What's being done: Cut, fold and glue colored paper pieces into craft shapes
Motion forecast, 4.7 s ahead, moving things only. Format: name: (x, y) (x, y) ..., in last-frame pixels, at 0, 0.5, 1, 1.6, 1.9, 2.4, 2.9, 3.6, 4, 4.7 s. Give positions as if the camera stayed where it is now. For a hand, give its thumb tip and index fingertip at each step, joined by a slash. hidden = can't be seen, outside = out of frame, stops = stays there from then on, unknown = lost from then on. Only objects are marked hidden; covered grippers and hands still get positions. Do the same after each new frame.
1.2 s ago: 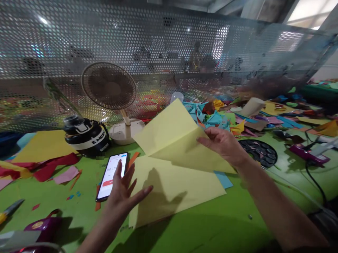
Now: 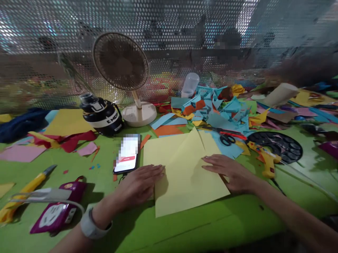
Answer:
yellow paper sheet with diagonal fold: (189, 176) (182, 156) (182, 154) (185, 154) (187, 154) (188, 154) (188, 154) (188, 154) stops
left hand: (151, 183)/(168, 173) (150, 168)/(156, 178) (163, 168)/(153, 175) (194, 203)/(193, 171) (193, 202)/(192, 169) (191, 203)/(192, 171) (192, 202)/(192, 170) (191, 201)/(192, 170) (191, 203)/(190, 172) (177, 208)/(181, 173)
right hand: (214, 180)/(202, 168) (202, 158)/(214, 167) (201, 158)/(211, 163) (201, 157)/(210, 162) (201, 155)/(209, 159) (203, 157)/(209, 159) (204, 156)/(209, 158) (204, 156)/(209, 159) (203, 161)/(200, 152) (203, 197)/(201, 165)

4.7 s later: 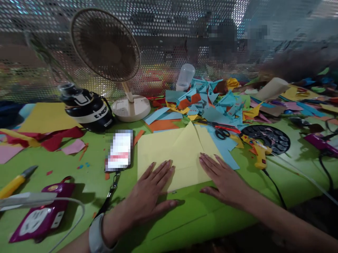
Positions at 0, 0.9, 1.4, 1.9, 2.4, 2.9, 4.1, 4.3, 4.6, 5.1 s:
red and black utility knife: (228, 129) (228, 129) (228, 129) (228, 129) (228, 129) (228, 129) (220, 120) (217, 131) (209, 139) (215, 157)
left hand: (174, 203)/(177, 169) (162, 210)/(162, 173) (162, 196)/(163, 170) (183, 168)/(176, 179) (179, 171)/(162, 181) (156, 178)/(136, 195) (183, 189)/(184, 160) (182, 184)/(181, 156) (181, 181)/(178, 155) (186, 185)/(181, 155)
right hand: (199, 190)/(197, 159) (173, 173)/(187, 172) (208, 157)/(221, 157) (184, 171)/(195, 165) (184, 169)/(195, 166) (186, 167)/(196, 165) (225, 126)/(221, 121) (221, 137)/(216, 130) (213, 143)/(206, 136) (219, 159)/(210, 151)

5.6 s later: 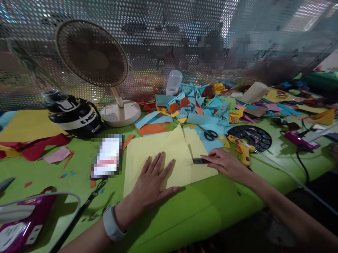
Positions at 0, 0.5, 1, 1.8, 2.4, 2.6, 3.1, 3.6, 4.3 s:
red and black utility knife: (204, 161) (204, 162) (200, 165) (193, 169) (188, 168) (190, 165) (186, 166) (185, 168) (179, 170)
left hand: (176, 190)/(174, 161) (176, 189)/(174, 161) (177, 189)/(174, 161) (178, 190)/(174, 161) (179, 188)/(172, 157) (184, 185)/(175, 156) (168, 197)/(163, 163) stops
right hand: (209, 164)/(200, 157) (206, 164)/(200, 159) (206, 167)/(200, 161) (200, 170)/(195, 163) (197, 171)/(192, 164) (198, 168)/(193, 162) (193, 170)/(189, 163) (192, 171)/(186, 165) (186, 173)/(181, 166)

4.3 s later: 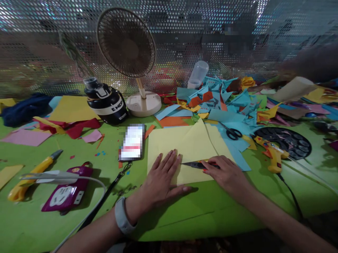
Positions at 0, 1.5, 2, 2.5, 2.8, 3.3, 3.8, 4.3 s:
red and black utility knife: (201, 165) (190, 166) (189, 166) (186, 165) (184, 165) (180, 167) (211, 141) (220, 137)
left hand: (187, 189)/(184, 155) (173, 181)/(172, 157) (169, 153)/(175, 149) (168, 156)/(174, 149) (168, 156)/(174, 149) (168, 156)/(174, 149) (172, 160)/(171, 146) (172, 158)/(171, 146)
right hand: (205, 170)/(201, 162) (195, 171)/(190, 164) (195, 171)/(190, 164) (191, 170)/(186, 163) (189, 170)/(184, 163) (185, 172)/(181, 164) (215, 145)/(210, 139) (216, 125)/(214, 119)

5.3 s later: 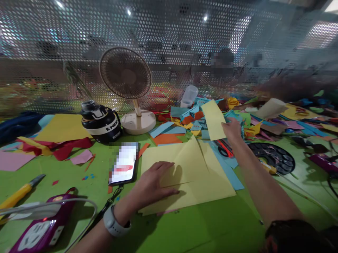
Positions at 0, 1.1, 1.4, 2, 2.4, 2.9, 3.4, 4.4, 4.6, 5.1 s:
yellow paper sheet with diagonal fold: (184, 164) (182, 161) (181, 155) (180, 150) (186, 108) (166, 114) (169, 115) stops
plain yellow paper sheet: (193, 191) (193, 191) (193, 191) (193, 191) (193, 191) (193, 191) (179, 174) (186, 177) stops
left hand: (177, 190)/(174, 164) (165, 167)/(168, 160) (165, 162)/(164, 166) (166, 161)/(164, 165) (147, 148)/(152, 146) (156, 154)/(162, 153) (178, 209)/(178, 172) (172, 202)/(180, 184) (166, 194)/(178, 184) (174, 206)/(179, 183)
right hand: (222, 122)/(225, 115) (197, 141)/(195, 132) (209, 153)/(196, 147) (204, 149)/(200, 141) (203, 121)/(203, 115) (177, 124)/(174, 119) (203, 189)/(191, 168) (212, 191)/(198, 181) (210, 191)/(198, 182) (209, 189)/(202, 183)

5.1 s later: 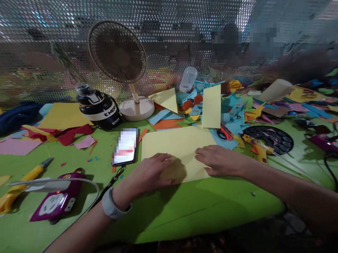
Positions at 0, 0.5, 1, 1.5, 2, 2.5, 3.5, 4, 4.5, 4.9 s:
plain yellow paper sheet: (182, 153) (182, 152) (188, 147) (201, 151) (185, 150) (186, 146) (189, 146) (179, 156) (186, 158) (180, 143)
left hand: (173, 182)/(178, 163) (168, 177)/(179, 164) (172, 165)/(182, 160) (161, 151)/(172, 147) (175, 183)/(183, 172) (169, 167)/(171, 173) (163, 174)/(163, 180) (165, 179)/(170, 180) (166, 190)/(173, 188) (164, 172)/(162, 179)
right hand: (207, 168)/(200, 163) (208, 164)/(200, 162) (219, 183)/(203, 157) (241, 154)/(227, 150) (213, 167)/(203, 167) (211, 159)/(206, 150) (234, 151)/(211, 149) (202, 162)/(198, 157) (210, 169)/(202, 163) (216, 151)/(209, 146)

